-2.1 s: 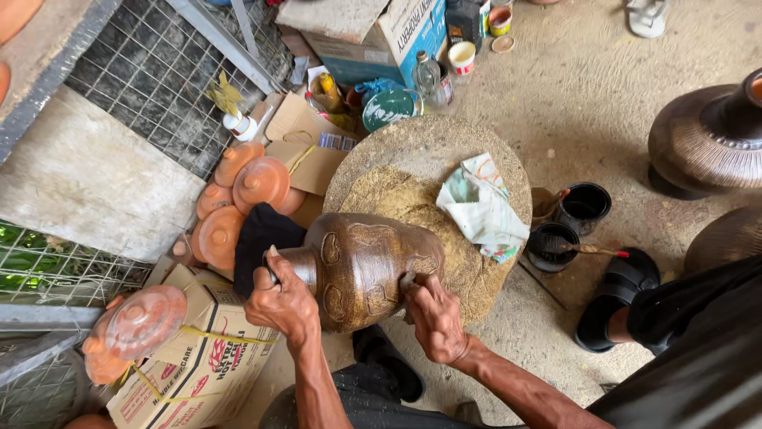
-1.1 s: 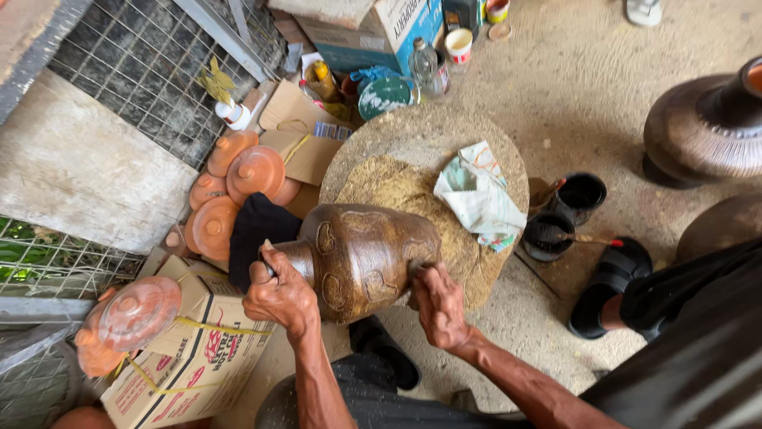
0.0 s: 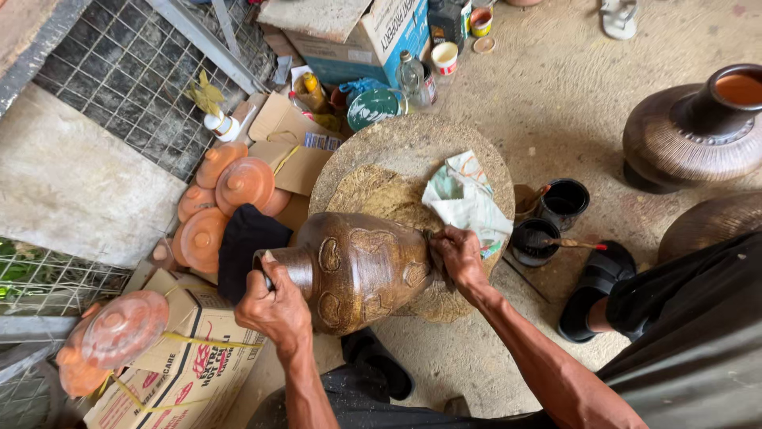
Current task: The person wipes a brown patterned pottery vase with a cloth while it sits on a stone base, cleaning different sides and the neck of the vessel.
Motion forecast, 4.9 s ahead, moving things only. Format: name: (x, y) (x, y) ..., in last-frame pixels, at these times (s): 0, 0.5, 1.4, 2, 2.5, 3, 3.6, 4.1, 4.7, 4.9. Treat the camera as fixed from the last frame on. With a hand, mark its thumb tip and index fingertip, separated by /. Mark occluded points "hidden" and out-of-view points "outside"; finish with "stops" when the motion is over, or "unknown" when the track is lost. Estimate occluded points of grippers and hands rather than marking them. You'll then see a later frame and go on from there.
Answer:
small dark brown wiping cloth: (436, 254) (412, 267) (414, 255) (431, 250) (436, 268) (429, 258) (404, 272) (422, 281) (387, 275) (391, 270)
left hand: (267, 251)/(277, 286) (261, 251)/(274, 290) (259, 252)/(273, 287) (265, 253)/(279, 290) (261, 251)/(274, 288) (262, 254)/(275, 290) (262, 253)/(274, 289) (274, 250)/(281, 288) (293, 247)/(293, 284) (296, 245)/(299, 282)
right hand: (441, 235)/(428, 249) (423, 255)/(412, 256) (431, 241)/(419, 247) (440, 238)/(432, 250) (446, 265)/(444, 263) (436, 254)/(432, 265) (405, 250)/(396, 246) (424, 262)/(422, 267) (404, 263)/(408, 273) (409, 261)/(406, 275)

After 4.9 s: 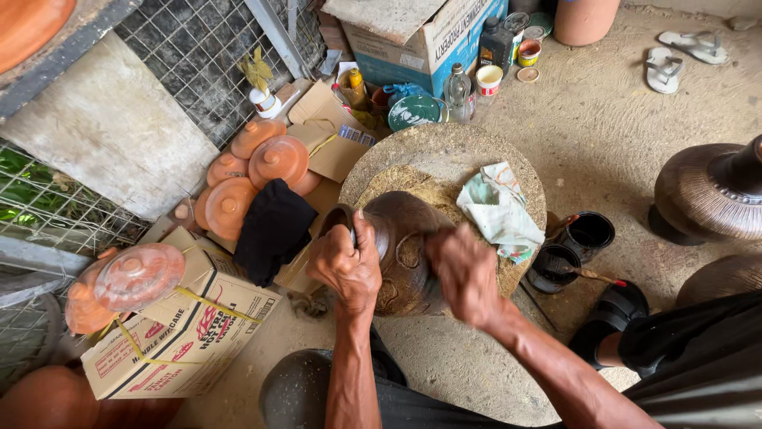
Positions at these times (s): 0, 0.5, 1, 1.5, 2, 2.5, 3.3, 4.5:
brown patterned pottery vase: (393, 250) (401, 256) (423, 255) (474, 241) (459, 237) (465, 233) (455, 244) (464, 237)
small dark brown wiping cloth: (430, 260) (447, 251) (487, 267) (494, 296) (494, 256) (475, 250) (479, 206) (484, 247)
left hand: (357, 213)/(352, 249) (367, 213)/(362, 249) (399, 208)/(386, 241) (487, 203)/(461, 212) (452, 209)/(434, 227) (471, 215)/(452, 229) (419, 217)/(425, 195) (423, 219)/(424, 191)
right hand: (449, 254)/(443, 267) (461, 252)/(454, 260) (491, 243)/(481, 247) (502, 273)/(500, 272) (501, 234)/(492, 235) (498, 246)/(488, 245) (485, 223)/(478, 232) (483, 269)/(485, 254)

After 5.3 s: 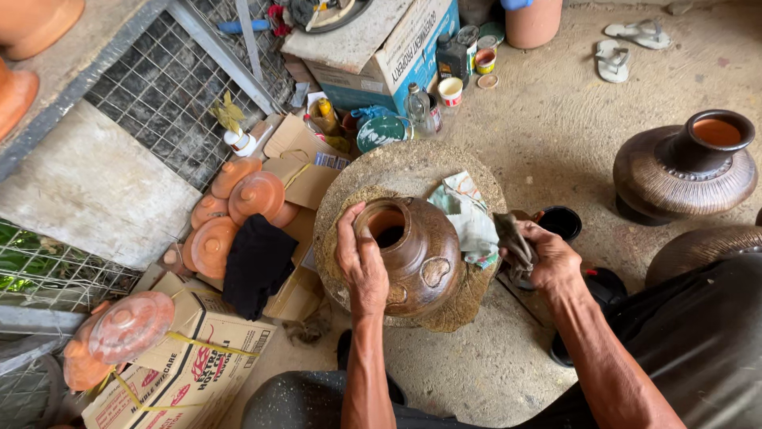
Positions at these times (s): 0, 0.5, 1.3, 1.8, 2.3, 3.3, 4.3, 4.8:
brown patterned pottery vase: (407, 253) (398, 249) (393, 253) (391, 255) (395, 250) (364, 242) (349, 254) (347, 257)
small dark brown wiping cloth: (513, 243) (458, 227) (420, 221) (418, 224) (435, 236) (399, 224) (387, 267) (405, 272)
left hand: (361, 231)/(363, 208) (359, 228)/(343, 211) (397, 227)/(352, 211) (403, 231)/(352, 213) (399, 225)/(347, 206) (336, 209)/(306, 199) (288, 233)/(269, 227) (289, 239)/(269, 232)
right hand: (523, 225)/(514, 222) (475, 225)/(461, 231) (429, 241)/(425, 243) (429, 242)/(425, 248) (453, 241)/(445, 255) (401, 235)/(397, 239) (393, 279)/(386, 279) (409, 268)/(402, 268)

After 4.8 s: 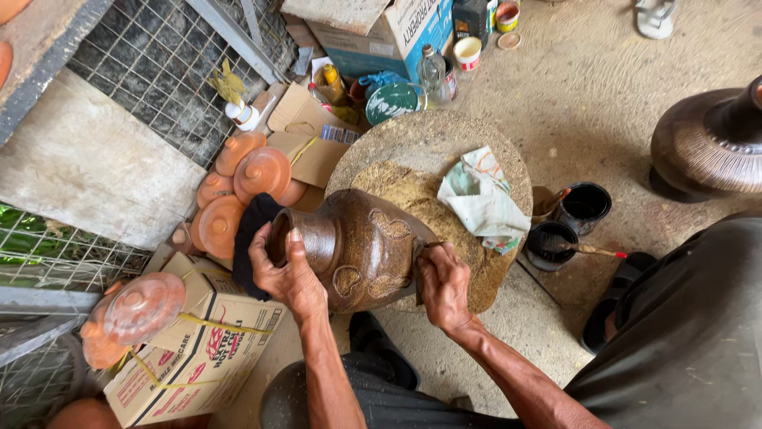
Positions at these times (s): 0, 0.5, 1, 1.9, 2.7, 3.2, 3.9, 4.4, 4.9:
brown patterned pottery vase: (357, 250) (353, 256) (357, 257) (358, 252) (365, 265) (355, 261) (356, 268) (351, 272) (348, 268)
small dark brown wiping cloth: (420, 265) (403, 251) (427, 247) (439, 264) (448, 268) (419, 256) (424, 258) (426, 278) (435, 275)
left hand: (294, 233)/(272, 225) (288, 242)/(269, 233) (290, 246)/(262, 235) (285, 246)/(262, 237) (293, 266)/(270, 239) (286, 257)/(262, 237) (282, 262)/(262, 244) (274, 261)/(257, 248) (269, 267)/(255, 257)
right hand: (424, 260)/(416, 260) (428, 240)/(422, 245) (437, 239)/(427, 248) (445, 249)/(431, 258) (452, 247)/(442, 243) (439, 243)/(425, 256) (433, 246)/(426, 253) (441, 267)/(428, 276) (442, 263)/(434, 277)

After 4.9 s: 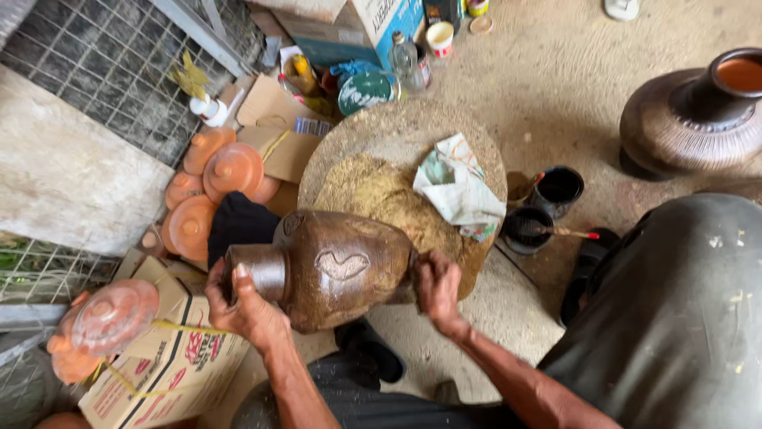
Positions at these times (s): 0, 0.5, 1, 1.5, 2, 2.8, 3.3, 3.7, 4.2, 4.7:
brown patterned pottery vase: (326, 268) (327, 272) (335, 276) (349, 254) (347, 267) (339, 259) (335, 269) (331, 269) (336, 271) (332, 278)
small dark brown wiping cloth: (416, 269) (417, 289) (418, 258) (443, 251) (423, 255) (410, 276) (395, 252) (390, 264) (403, 280) (389, 267)
left hand: (242, 273)/(227, 263) (237, 274)/(225, 266) (249, 279)/(231, 264) (278, 259)/(248, 236) (279, 255)/(250, 237) (279, 254)/(246, 237) (290, 254)/(253, 238) (291, 253)/(253, 237) (297, 255)/(257, 241) (301, 263)/(260, 250)
right hand: (422, 257)/(415, 272) (420, 271)/(415, 267) (427, 242)/(420, 258) (441, 229)/(438, 233) (428, 237)/(417, 244) (405, 274)/(399, 275) (403, 243)/(397, 243) (403, 260)/(397, 265) (401, 276)/(396, 286) (401, 246)/(400, 260)

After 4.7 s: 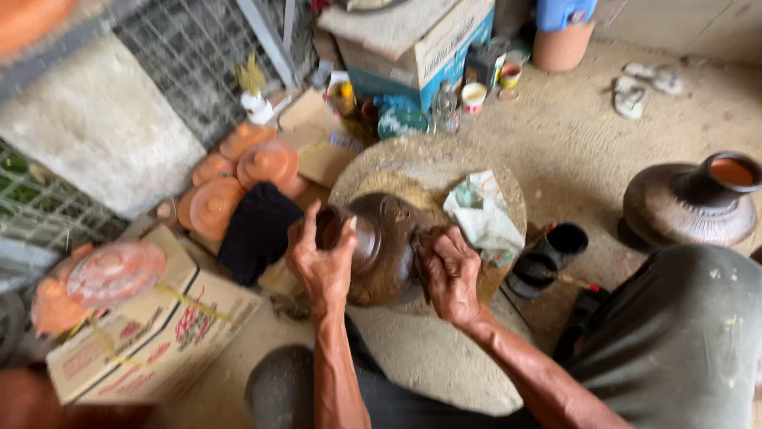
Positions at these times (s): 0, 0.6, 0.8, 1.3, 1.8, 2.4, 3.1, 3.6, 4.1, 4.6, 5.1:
brown patterned pottery vase: (376, 248) (386, 256) (387, 255) (406, 250) (417, 245) (433, 231) (454, 231) (453, 229) (452, 228) (452, 234) (466, 232)
small dark brown wiping cloth: (423, 253) (440, 235) (430, 255) (452, 237) (461, 226) (469, 231) (487, 249) (464, 246) (462, 226) (472, 231) (574, 210)
left hand: (352, 228)/(320, 208) (363, 231)/(329, 209) (369, 233)/(335, 209) (406, 223)/(365, 196) (415, 215)/(374, 188) (466, 204)/(416, 171) (470, 202)/(426, 171) (478, 201)/(424, 170) (478, 196)/(424, 167) (480, 194)/(423, 163) (481, 206)/(439, 163)
right hand: (438, 236)/(433, 249) (454, 240)/(446, 246) (449, 242)/(438, 250) (456, 242)/(454, 255) (475, 223)/(463, 236) (469, 242)/(468, 241) (496, 253)/(493, 250) (472, 256)/(471, 258) (483, 242)/(472, 239) (472, 257)/(476, 248) (590, 199)/(581, 192)

